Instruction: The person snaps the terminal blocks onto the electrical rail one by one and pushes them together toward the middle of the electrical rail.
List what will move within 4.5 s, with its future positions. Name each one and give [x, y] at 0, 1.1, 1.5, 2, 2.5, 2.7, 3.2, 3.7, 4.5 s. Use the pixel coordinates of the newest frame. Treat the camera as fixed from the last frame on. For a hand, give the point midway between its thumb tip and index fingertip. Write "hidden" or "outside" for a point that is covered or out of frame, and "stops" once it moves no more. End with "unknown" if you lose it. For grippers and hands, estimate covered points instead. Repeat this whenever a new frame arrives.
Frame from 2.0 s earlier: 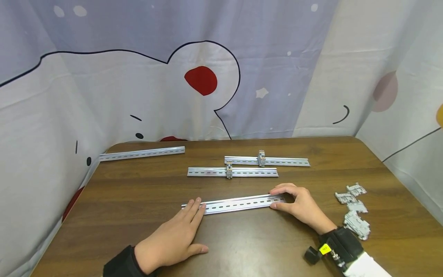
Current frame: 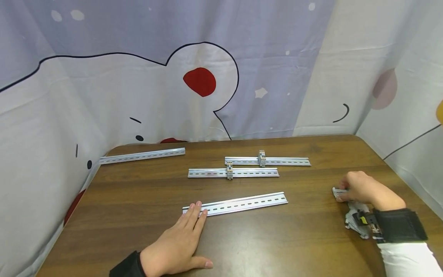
gray terminal block: [342, 193] [328, 185] [314, 185] [291, 196] [285, 196] stops
right hand: [335, 196] [325, 186] [308, 180] [285, 189] [283, 187] [283, 187] [283, 185] [279, 186] [283, 193]

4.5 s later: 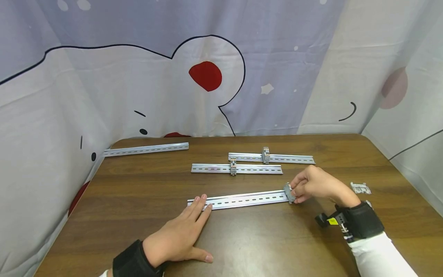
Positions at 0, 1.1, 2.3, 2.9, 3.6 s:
gray terminal block: [289, 193] [266, 195] [234, 199] stops
right hand: [287, 191] [264, 193] [231, 199] [251, 185] [328, 157]

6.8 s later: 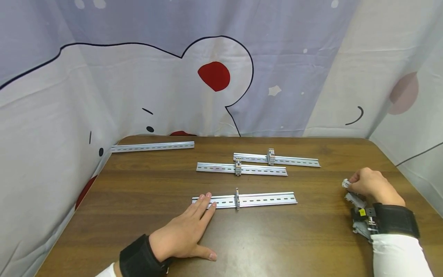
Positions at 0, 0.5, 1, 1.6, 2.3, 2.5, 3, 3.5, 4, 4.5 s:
gray terminal block: [348, 185] [343, 180] [353, 176] [353, 180] [339, 177] [333, 176] [313, 179] [303, 187] [295, 196] [294, 196]
right hand: [345, 186] [338, 183] [348, 173] [349, 175] [333, 171] [327, 172] [310, 173] [299, 182] [291, 190] [293, 189]

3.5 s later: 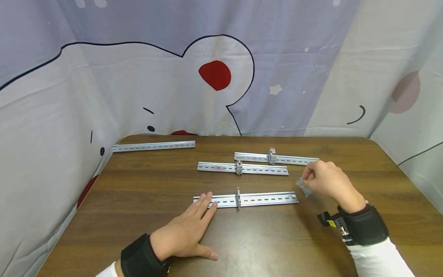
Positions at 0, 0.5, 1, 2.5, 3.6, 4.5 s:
gray terminal block: [305, 187] [296, 195] [295, 196] [294, 197] [289, 195] [270, 196]
right hand: [300, 181] [293, 189] [294, 189] [291, 188] [288, 193] [269, 195]

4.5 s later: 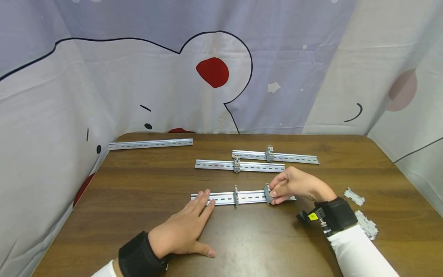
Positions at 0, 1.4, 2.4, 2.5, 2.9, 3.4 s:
gray terminal block: [268, 194] [239, 196] stops
right hand: [267, 192] [237, 194] [238, 194] [239, 195] [255, 183] [294, 166]

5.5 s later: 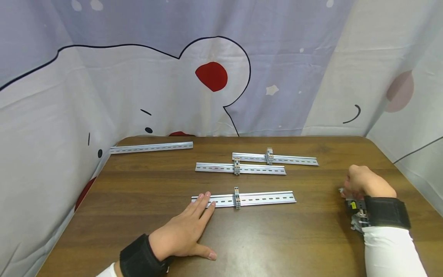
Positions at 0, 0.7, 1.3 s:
gray terminal block: [346, 193] [344, 183] [324, 181]
right hand: [342, 192] [340, 176] [319, 175]

